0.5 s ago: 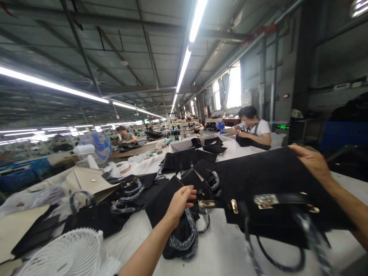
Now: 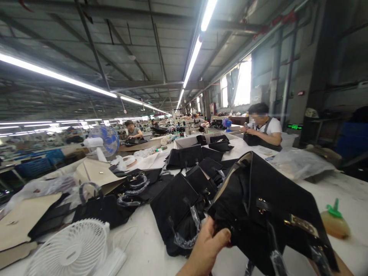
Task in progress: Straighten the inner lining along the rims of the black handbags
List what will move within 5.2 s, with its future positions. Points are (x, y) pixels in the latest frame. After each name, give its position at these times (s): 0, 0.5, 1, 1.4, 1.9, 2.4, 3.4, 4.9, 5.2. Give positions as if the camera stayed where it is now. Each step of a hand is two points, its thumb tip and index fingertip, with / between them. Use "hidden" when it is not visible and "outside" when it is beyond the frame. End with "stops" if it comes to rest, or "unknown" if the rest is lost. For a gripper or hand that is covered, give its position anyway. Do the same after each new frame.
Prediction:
black handbag with gold clasp: (270, 215) (245, 225) (241, 231) (240, 233) (241, 233) (241, 233) (244, 231) (245, 223) (244, 223)
left hand: (228, 226)/(229, 213) (213, 226)/(217, 230) (215, 221)/(217, 203) (212, 209)/(213, 200) (213, 209)/(215, 201) (218, 204)/(217, 205) (220, 203)/(221, 207) (239, 202)/(246, 196) (239, 202)/(245, 197)

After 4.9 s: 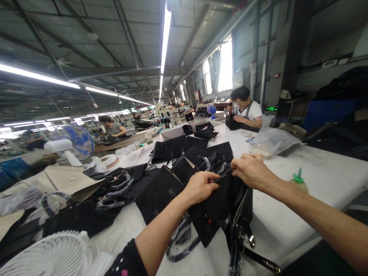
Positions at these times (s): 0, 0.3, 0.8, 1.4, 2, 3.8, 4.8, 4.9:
black handbag with gold clasp: (224, 205) (223, 205) (224, 205) (222, 204) (222, 202) (228, 195) (238, 191) (239, 191)
left hand: (218, 187)/(225, 180) (218, 187)/(224, 181) (226, 177)/(223, 179) (226, 174)/(230, 175) (228, 173)/(226, 174) (209, 188)/(215, 159) (228, 168)/(227, 169) (229, 165)/(228, 167)
right hand: (235, 171)/(233, 170) (233, 170)/(230, 170) (231, 170)/(231, 172) (236, 169)/(232, 168) (235, 168)/(230, 165) (255, 208)/(244, 191) (254, 178)/(253, 175) (255, 175)/(254, 174)

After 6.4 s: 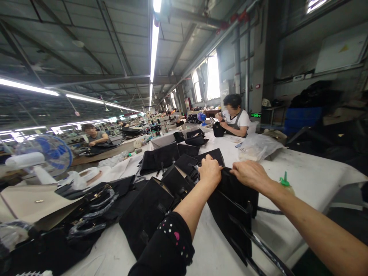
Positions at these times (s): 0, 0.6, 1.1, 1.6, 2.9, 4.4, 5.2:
black handbag with gold clasp: (233, 203) (231, 200) (231, 201) (229, 198) (234, 197) (232, 195) (229, 197)
left hand: (223, 167)/(219, 169) (211, 168)/(211, 169) (211, 166)/(209, 167) (211, 166)/(208, 166) (209, 173)/(207, 172) (210, 171)/(207, 172) (204, 177)/(204, 172)
right hand: (230, 171)/(235, 173) (226, 169)/(229, 172) (226, 170)/(229, 173) (216, 168)/(218, 170) (219, 170)/(216, 167) (216, 159)/(216, 162) (212, 168)/(212, 170)

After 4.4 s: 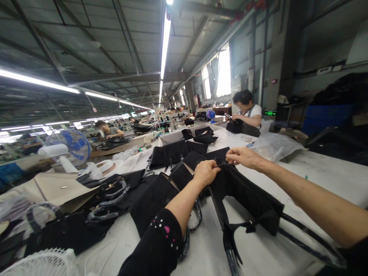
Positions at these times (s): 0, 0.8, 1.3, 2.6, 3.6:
black handbag with gold clasp: (243, 195) (239, 197) (236, 199) stops
left hand: (220, 169)/(217, 170) (213, 175)/(214, 170) (213, 174)/(212, 171) (212, 170)/(212, 172) (209, 176)/(207, 174)
right hand: (227, 157)/(227, 160) (221, 166)/(221, 168) (218, 168)/(216, 168) (217, 169)/(214, 167) (212, 170)/(209, 170)

